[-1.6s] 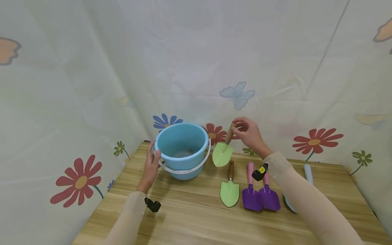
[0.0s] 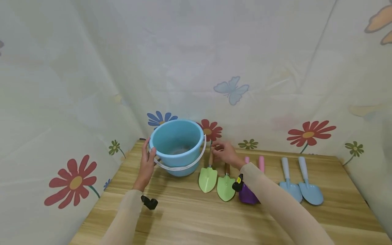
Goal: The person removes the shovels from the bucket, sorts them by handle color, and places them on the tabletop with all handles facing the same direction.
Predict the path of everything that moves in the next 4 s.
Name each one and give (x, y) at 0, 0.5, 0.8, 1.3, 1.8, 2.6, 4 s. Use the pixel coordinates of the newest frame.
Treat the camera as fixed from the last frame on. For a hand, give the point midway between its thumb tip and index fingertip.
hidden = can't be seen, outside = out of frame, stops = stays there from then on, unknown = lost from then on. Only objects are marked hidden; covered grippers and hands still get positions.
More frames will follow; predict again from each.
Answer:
left hand: (149, 142) (149, 142) (149, 143) (149, 142) (149, 143) (142, 138) unknown
right hand: (208, 148) (207, 153) (207, 155) (207, 156) (207, 155) (210, 148) (230, 146)

